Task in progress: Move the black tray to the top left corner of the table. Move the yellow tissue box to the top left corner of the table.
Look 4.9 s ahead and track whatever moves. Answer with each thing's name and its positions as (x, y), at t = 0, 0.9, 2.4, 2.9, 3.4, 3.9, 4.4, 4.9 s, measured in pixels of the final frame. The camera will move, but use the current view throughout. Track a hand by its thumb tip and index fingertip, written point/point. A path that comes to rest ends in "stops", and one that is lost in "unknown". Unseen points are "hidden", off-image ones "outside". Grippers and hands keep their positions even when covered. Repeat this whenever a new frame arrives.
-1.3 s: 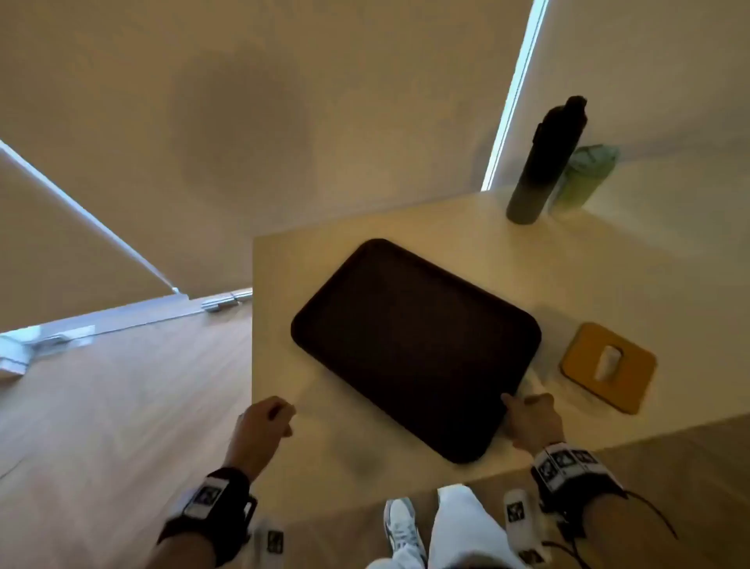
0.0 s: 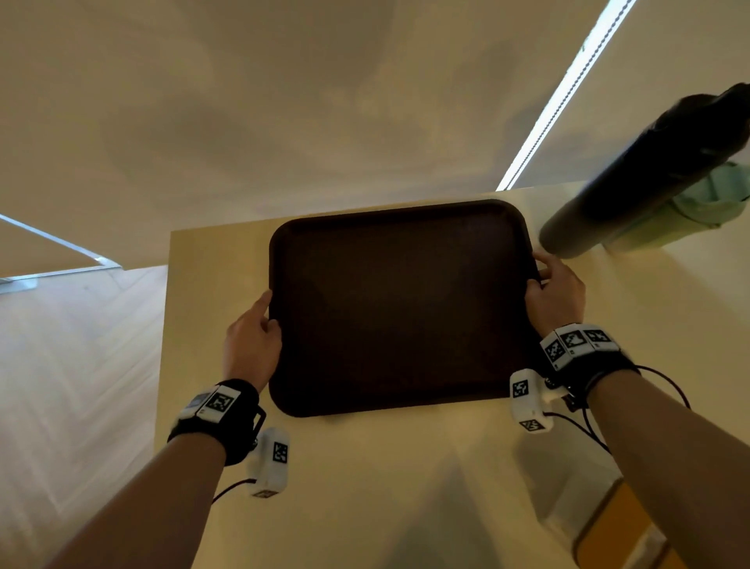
black tray: (404, 307) (398, 294) (403, 289) stops
yellow tissue box: (633, 540) (633, 540) (444, 367) (212, 256) (189, 253) (188, 252) (183, 243) (181, 241)
left hand: (270, 320)/(269, 287) (268, 309)/(266, 277) (407, 350)/(410, 318) (160, 244)/(177, 226) (143, 241)/(162, 228) (132, 240)/(147, 235) (133, 247)/(142, 237) (130, 248)/(139, 236)
right hand: (533, 281)/(532, 253) (524, 265)/(523, 240) (494, 382)/(495, 369) (241, 261)/(259, 255) (208, 259)/(228, 253) (208, 271)/(230, 253) (210, 254)/(217, 231) (213, 247)/(214, 228)

